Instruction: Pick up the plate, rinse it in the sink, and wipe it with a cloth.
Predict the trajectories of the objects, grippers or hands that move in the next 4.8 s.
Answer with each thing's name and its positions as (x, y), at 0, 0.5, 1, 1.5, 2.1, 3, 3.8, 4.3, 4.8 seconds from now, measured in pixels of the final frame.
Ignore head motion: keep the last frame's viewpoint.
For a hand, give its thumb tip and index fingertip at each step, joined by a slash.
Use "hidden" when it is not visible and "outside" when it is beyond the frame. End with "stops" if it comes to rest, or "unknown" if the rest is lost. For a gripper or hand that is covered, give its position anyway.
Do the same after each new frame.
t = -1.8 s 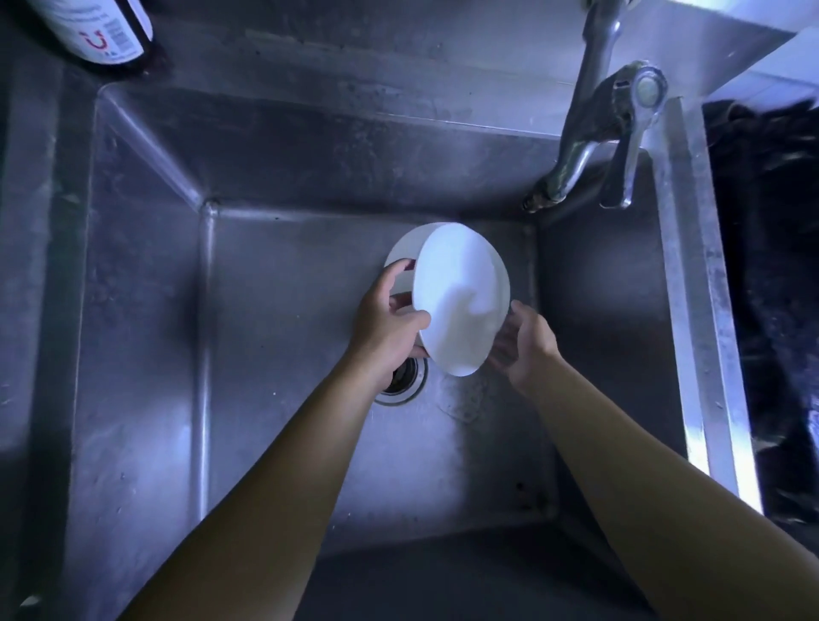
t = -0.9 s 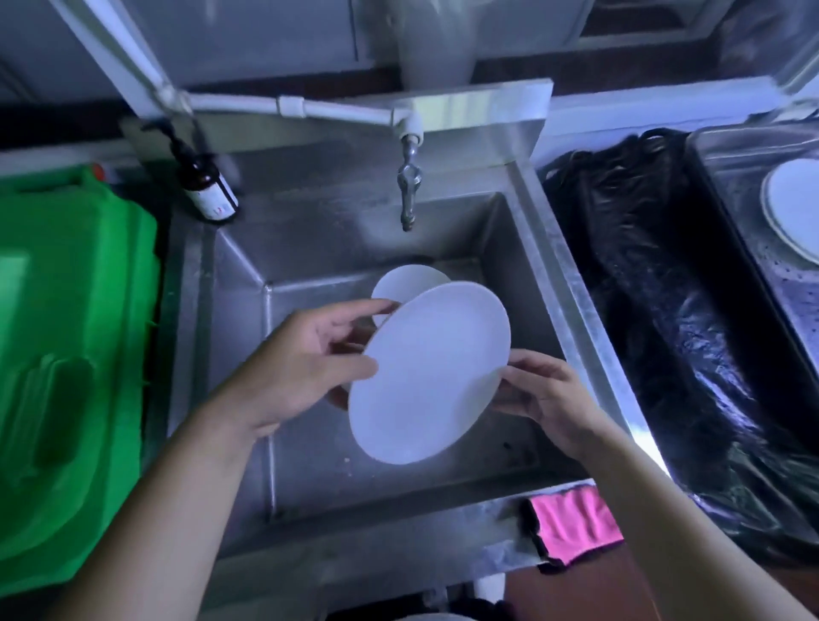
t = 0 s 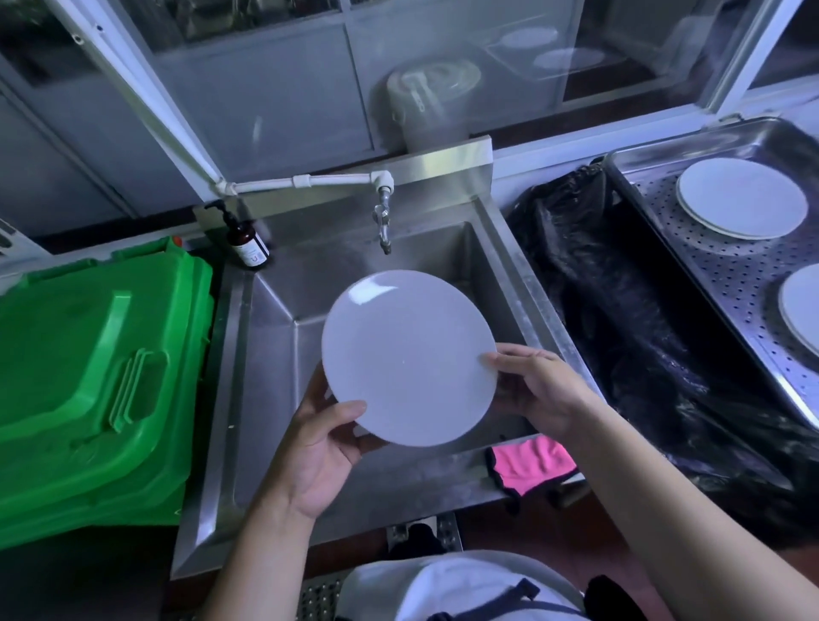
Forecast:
white round plate: (409, 357) (408, 397) (410, 410) (436, 406) (544, 404) (450, 319) (274, 269) (182, 278) (214, 306)
pink and black cloth: (531, 465) (531, 465) (511, 467) (563, 391) (518, 253) (472, 496) (271, 183) (201, 374) (115, 291)
left hand: (369, 412)/(365, 350) (381, 460)/(371, 405) (375, 481)/(369, 429) (401, 494)/(372, 406) (486, 491)/(465, 347) (390, 427)/(363, 316) (252, 354)/(267, 294) (175, 373)/(176, 311) (166, 386)/(171, 336)
right hand: (485, 362)/(472, 355) (514, 441)/(502, 414) (535, 464)/(514, 449) (552, 378)/(548, 372) (521, 239)/(490, 255) (492, 463)/(435, 487) (275, 242)/(253, 189) (250, 377)/(217, 376) (168, 292)/(133, 306)

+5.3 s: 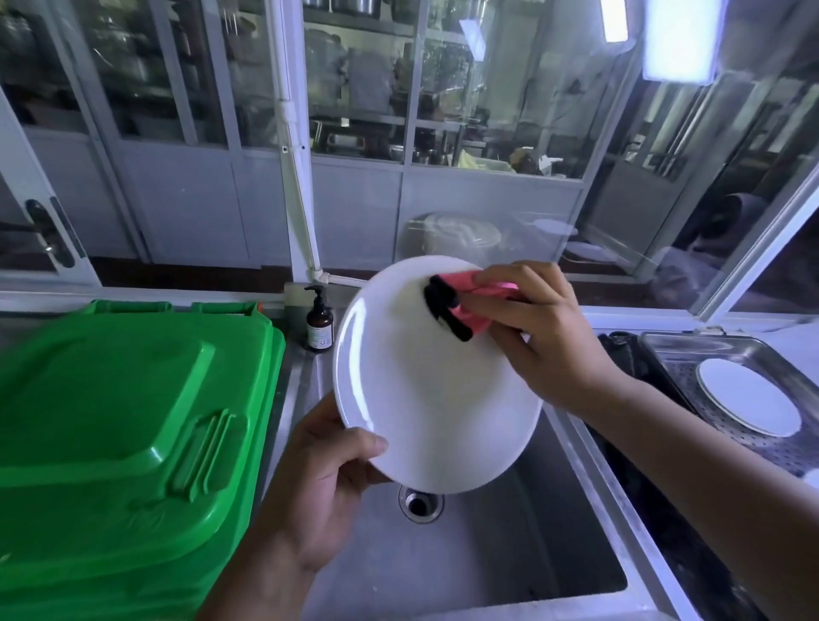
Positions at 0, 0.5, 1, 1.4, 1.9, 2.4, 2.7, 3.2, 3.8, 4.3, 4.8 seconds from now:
white round plate: (438, 375) (427, 365) (480, 421) (443, 409) (447, 418) (466, 483) (484, 503) (512, 498) (548, 532) (522, 503) (523, 477)
pink and black cloth: (465, 301) (435, 496) (546, 396) (424, 432) (488, 426) (486, 512) (523, 492) (613, 523) (592, 522) (497, 458) (495, 514)
left hand: (387, 454)/(402, 393) (402, 453)/(408, 387) (436, 497)/(448, 398) (404, 475)/(413, 389) (409, 464)/(417, 390) (430, 500)/(440, 473) (448, 455)/(437, 467) (450, 529)/(448, 459) (535, 585)/(517, 496) (513, 540)/(509, 472) (488, 491)/(488, 462)
right hand: (491, 317)/(464, 303) (451, 505)/(428, 485) (540, 378)/(535, 384) (443, 455)/(411, 446) (510, 440)/(481, 420) (504, 547)/(476, 515) (523, 517)/(512, 499) (594, 510)/(558, 498) (582, 494)/(576, 497) (527, 501)/(483, 470) (536, 560)/(487, 553)

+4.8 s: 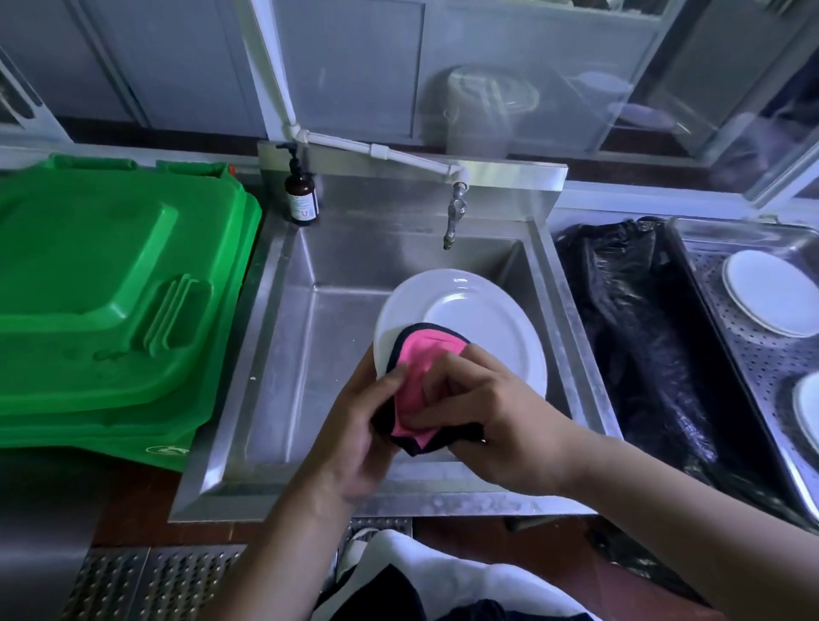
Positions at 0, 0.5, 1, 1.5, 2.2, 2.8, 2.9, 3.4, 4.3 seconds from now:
white round plate: (461, 355) (521, 354) (497, 320) (439, 317) (412, 354) (412, 344) (423, 336) (457, 297) (581, 345)
pink and black cloth: (424, 388) (512, 405) (613, 368) (458, 332) (491, 370) (449, 299) (470, 290) (484, 371) (533, 264)
left hand: (416, 365)/(429, 338) (468, 340)/(490, 333) (446, 326)/(471, 289) (391, 320)/(415, 290) (356, 346)/(386, 310) (357, 337)/(387, 300) (368, 331)/(393, 293) (430, 309)/(437, 275) (531, 336)/(558, 304)
right hand: (459, 433)/(407, 422) (544, 452)/(491, 432) (611, 353)/(611, 319) (448, 383)/(425, 332) (505, 325)/(471, 310) (465, 326)/(449, 273) (485, 316)/(474, 265) (479, 398)/(479, 341) (533, 297)/(511, 241)

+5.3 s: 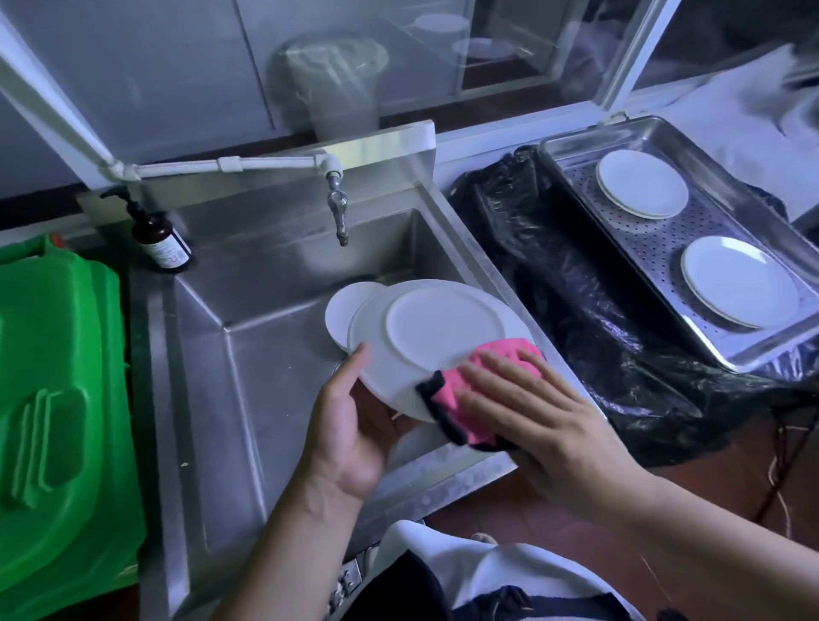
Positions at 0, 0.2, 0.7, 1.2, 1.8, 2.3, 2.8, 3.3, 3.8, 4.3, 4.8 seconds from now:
white round plate: (439, 348) (447, 361) (454, 379) (405, 380) (377, 418) (338, 402) (359, 396) (421, 415) (459, 411) (406, 356) (405, 366)
pink and black cloth: (480, 391) (496, 382) (541, 378) (500, 426) (450, 361) (352, 438) (509, 468) (542, 438) (450, 349) (433, 436) (530, 430)
left hand: (375, 345)/(409, 335) (387, 350)/(411, 338) (364, 362)/(371, 354) (349, 430)/(365, 348) (340, 482)/(352, 366) (287, 434)/(301, 366) (322, 444)/(332, 388) (381, 468)/(385, 431) (421, 475)/(418, 422) (374, 431)/(378, 382) (366, 421)/(367, 372)
right hand: (494, 419)/(461, 382) (513, 397)/(488, 357) (512, 373)/(515, 368) (465, 406)/(460, 396) (423, 346)/(421, 345) (302, 473)/(320, 479) (502, 479)/(492, 479) (566, 440)/(555, 450) (491, 378)/(461, 359) (472, 468)/(432, 450) (571, 440)/(528, 427)

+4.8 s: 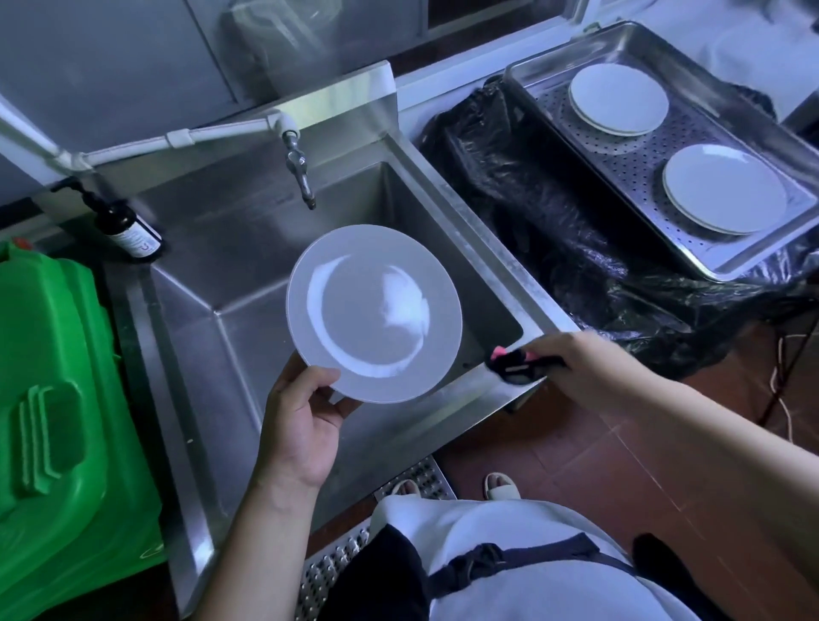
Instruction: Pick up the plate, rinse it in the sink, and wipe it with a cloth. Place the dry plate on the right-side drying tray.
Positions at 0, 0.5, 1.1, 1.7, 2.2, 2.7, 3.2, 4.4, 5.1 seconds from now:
white round plate: (374, 314) (396, 340) (574, 337) (800, 321) (792, 194) (726, 187) (729, 187) (705, 192) (705, 192)
pink and black cloth: (517, 365) (534, 361) hidden hidden hidden (523, 358) (523, 358) (523, 358) (536, 355)
left hand: (341, 371)/(337, 325) (352, 384)/(355, 341) (522, 360)/(520, 319) (748, 300)/(731, 290) (759, 178)/(783, 178) (710, 180)/(719, 176) (741, 171)/(721, 176) (659, 455)/(595, 438) (554, 381)/(526, 354)
right hand: (552, 366)/(509, 359) (524, 412)/(511, 371) (714, 294)/(672, 306) outside outside (780, 147)/(770, 164) (797, 157)/(790, 164) (701, 388)/(652, 357) (558, 342)/(539, 347)

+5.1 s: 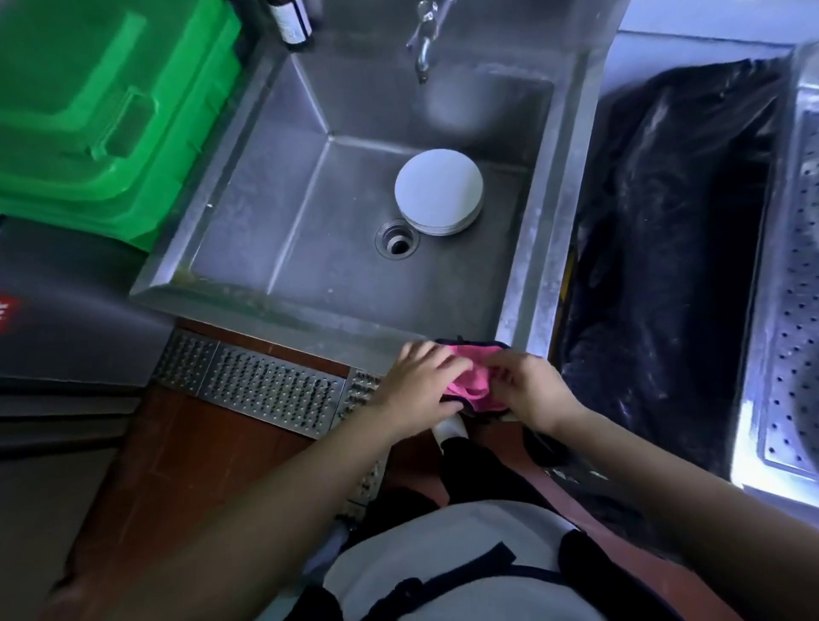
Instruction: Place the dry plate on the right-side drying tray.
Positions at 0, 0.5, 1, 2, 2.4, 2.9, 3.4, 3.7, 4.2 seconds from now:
pink and black cloth: (473, 375) (448, 309) (408, 205) (445, 359) (477, 376) (482, 370) stops
left hand: (458, 406)/(463, 365) (451, 279)/(443, 293) (380, 162)/(392, 163) (414, 366)/(426, 344) (446, 383)/(459, 373) (412, 272)/(405, 221) (402, 210)/(395, 199) (406, 179)/(407, 183) (396, 171)/(402, 165)
right hand: (494, 382)/(474, 369) (460, 312)/(469, 306) (463, 203)/(454, 199) (490, 398)/(503, 363) (512, 397)/(541, 365) (482, 276)/(502, 223) (447, 216)/(472, 200) (452, 188)/(475, 201) (462, 181)/(468, 189)

